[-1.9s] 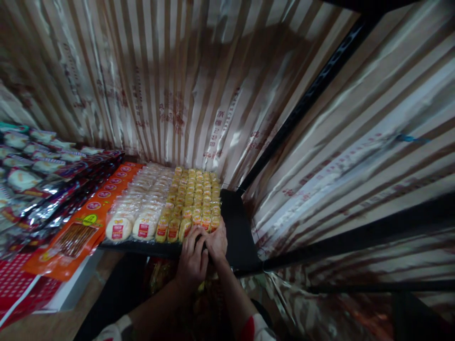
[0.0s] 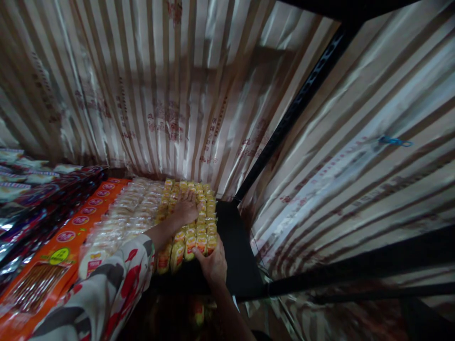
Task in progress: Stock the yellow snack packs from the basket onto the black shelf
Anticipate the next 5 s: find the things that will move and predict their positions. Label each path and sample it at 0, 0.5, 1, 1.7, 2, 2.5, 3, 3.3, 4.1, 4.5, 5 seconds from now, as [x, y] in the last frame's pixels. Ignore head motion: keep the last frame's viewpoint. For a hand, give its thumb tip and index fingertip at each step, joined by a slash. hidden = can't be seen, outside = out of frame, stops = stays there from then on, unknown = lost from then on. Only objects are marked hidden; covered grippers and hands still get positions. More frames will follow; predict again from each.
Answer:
left hand: [201, 203]/[198, 195] [200, 199]/[196, 192] [199, 190]/[196, 189] [193, 191]/[190, 185] [191, 187]/[191, 184] [177, 293]/[188, 267] [175, 289]/[182, 263] [178, 283]/[182, 260] [169, 293]/[170, 268] [169, 284]/[169, 262] [172, 283]/[171, 260]

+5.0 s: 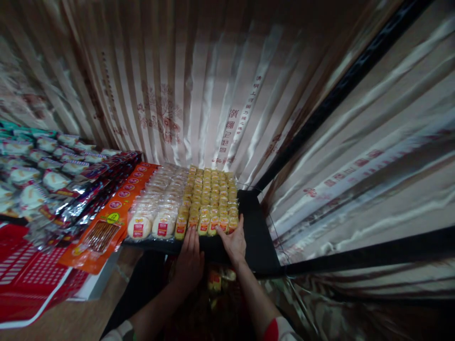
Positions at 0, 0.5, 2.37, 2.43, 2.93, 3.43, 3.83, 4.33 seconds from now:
right hand: [217, 225]/[242, 216] [217, 226]/[241, 215] [167, 244]/[173, 226] [167, 244]/[173, 226] [167, 244]/[173, 226] [210, 241]/[214, 224] [232, 236]/[238, 228] [231, 236]/[240, 228]

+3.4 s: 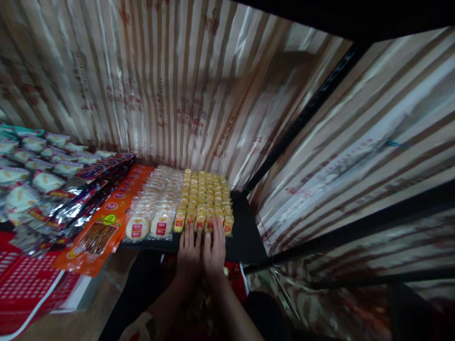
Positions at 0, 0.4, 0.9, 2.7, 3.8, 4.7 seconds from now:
yellow snack pack: hidden hidden hidden hidden [212, 282] [250, 224]
right hand: [208, 236]/[211, 221] [226, 232]/[231, 225] [226, 232]/[233, 225] [199, 274]/[198, 278] [211, 296]/[208, 285] [248, 230]/[247, 224]

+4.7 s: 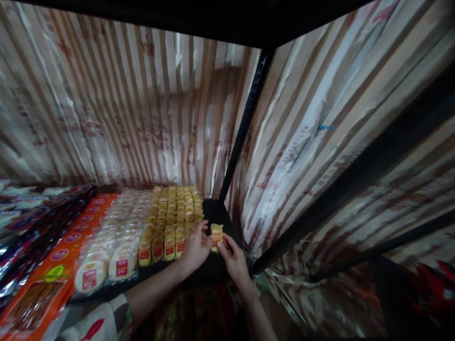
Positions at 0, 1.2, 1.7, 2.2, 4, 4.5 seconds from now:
yellow snack pack: [217, 236] [202, 194] stops
left hand: [209, 238]/[209, 224] [209, 210]/[208, 200] [211, 210]/[210, 201] [224, 243]/[229, 230] unknown
right hand: [218, 242]/[219, 234] [206, 200]/[206, 200] [205, 200]/[204, 199] unknown

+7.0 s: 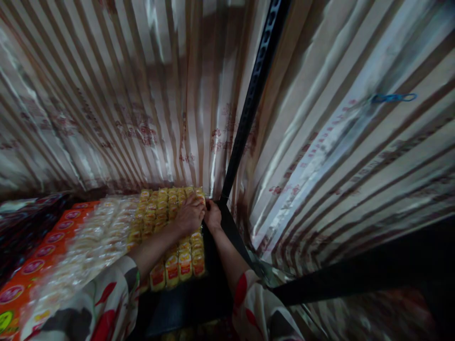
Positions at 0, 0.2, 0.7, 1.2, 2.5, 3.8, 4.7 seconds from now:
yellow snack pack: hidden hidden hidden hidden hidden [193, 325] [219, 262]
left hand: [203, 212]/[208, 210] [204, 212]/[208, 211] [206, 217]/[212, 214] [213, 266]/[226, 261] outside outside/[172, 336] [217, 266]/[218, 254]
right hand: [204, 207]/[204, 201] [205, 210]/[203, 200] [204, 209]/[200, 204] [211, 216]/[213, 210] outside [214, 336]/outside [222, 277]/[222, 261]

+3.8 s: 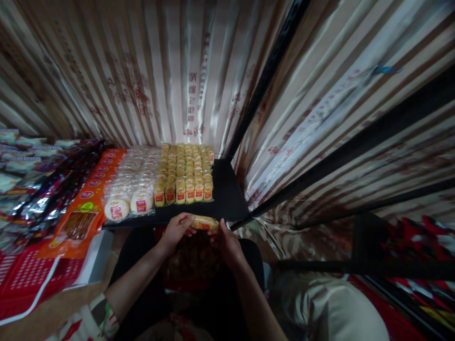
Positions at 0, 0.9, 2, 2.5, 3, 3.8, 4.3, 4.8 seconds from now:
yellow snack pack: [205, 224] [224, 196] [215, 165] stops
left hand: [197, 217]/[196, 219] [227, 186]/[227, 183] [220, 177]/[220, 165] [224, 178]/[225, 166] [231, 216]/[236, 206] [176, 253]/[178, 249] unknown
right hand: [221, 219]/[213, 229] [228, 195]/[228, 190] [218, 165]/[215, 160] unknown

